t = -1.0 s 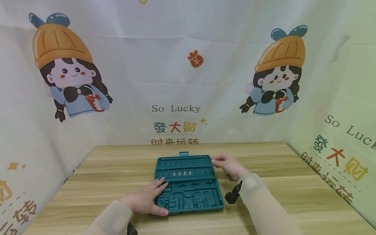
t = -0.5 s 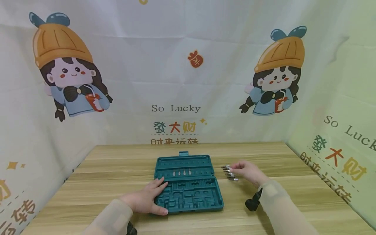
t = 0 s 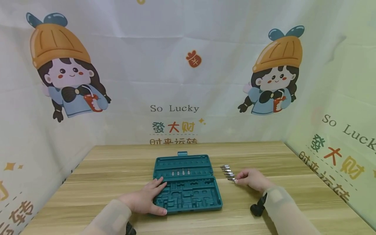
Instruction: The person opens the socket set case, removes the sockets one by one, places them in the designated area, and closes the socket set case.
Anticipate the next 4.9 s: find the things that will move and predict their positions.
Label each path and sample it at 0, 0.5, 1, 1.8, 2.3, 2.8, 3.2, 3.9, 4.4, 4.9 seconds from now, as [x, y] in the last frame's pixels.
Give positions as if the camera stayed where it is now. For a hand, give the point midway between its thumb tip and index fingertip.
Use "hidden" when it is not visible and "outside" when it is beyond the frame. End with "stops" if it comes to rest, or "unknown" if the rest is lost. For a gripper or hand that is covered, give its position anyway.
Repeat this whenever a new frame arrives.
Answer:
right hand: [227, 177] [227, 177] [222, 167] [183, 160] [184, 165] [184, 168] [185, 168] [185, 168] [184, 168] [186, 162]

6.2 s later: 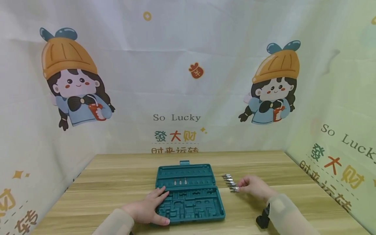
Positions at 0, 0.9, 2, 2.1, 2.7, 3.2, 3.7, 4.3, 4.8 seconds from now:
right hand: [229, 184] [231, 189] [185, 167] [182, 168] [180, 176] [181, 176] [181, 176] [181, 176] [181, 170]

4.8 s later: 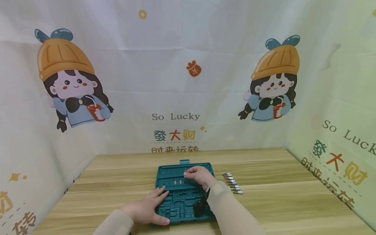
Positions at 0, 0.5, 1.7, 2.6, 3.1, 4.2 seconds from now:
silver bit socket: [186, 174] [193, 167] [239, 193] stops
right hand: [181, 170] [188, 166] [231, 187] [235, 186] [213, 168] [177, 173]

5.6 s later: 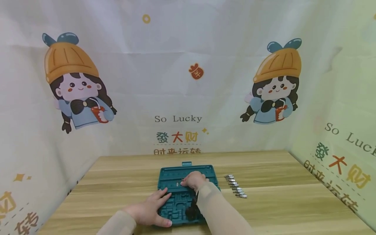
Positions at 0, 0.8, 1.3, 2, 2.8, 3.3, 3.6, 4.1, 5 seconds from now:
silver bit socket: [182, 183] [183, 177] [191, 174] [229, 180] [243, 199] stops
right hand: [178, 178] [178, 172] [187, 170] [221, 178] [236, 193] [238, 193] [237, 189] [202, 166] [174, 178]

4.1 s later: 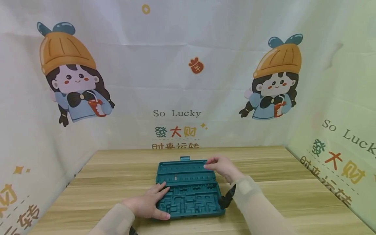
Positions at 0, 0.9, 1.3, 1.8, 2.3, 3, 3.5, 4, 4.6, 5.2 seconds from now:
silver bit socket: [176, 179] [175, 178] [175, 179] [175, 179] [176, 178] [177, 172] [182, 170] [204, 169] [220, 173] [237, 187]
right hand: [200, 162] [172, 173] [171, 174] [172, 174] [172, 173] [173, 168] [179, 166] [198, 166] [215, 169] [229, 183]

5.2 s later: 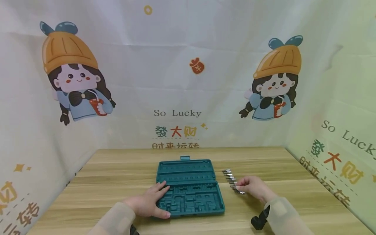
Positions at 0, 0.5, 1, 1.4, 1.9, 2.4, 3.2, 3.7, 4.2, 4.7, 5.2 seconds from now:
teal socket set case: [189, 187] [189, 187] [189, 187] [189, 187] [189, 187] [189, 188] [188, 186] [186, 185] [185, 184] [183, 187] [182, 180]
silver bit socket: [236, 187] [241, 195] [241, 195] [241, 195] hidden hidden hidden hidden hidden hidden hidden
right hand: [229, 183] [235, 189] [235, 189] [234, 186] [208, 157] [203, 158] [203, 150] stops

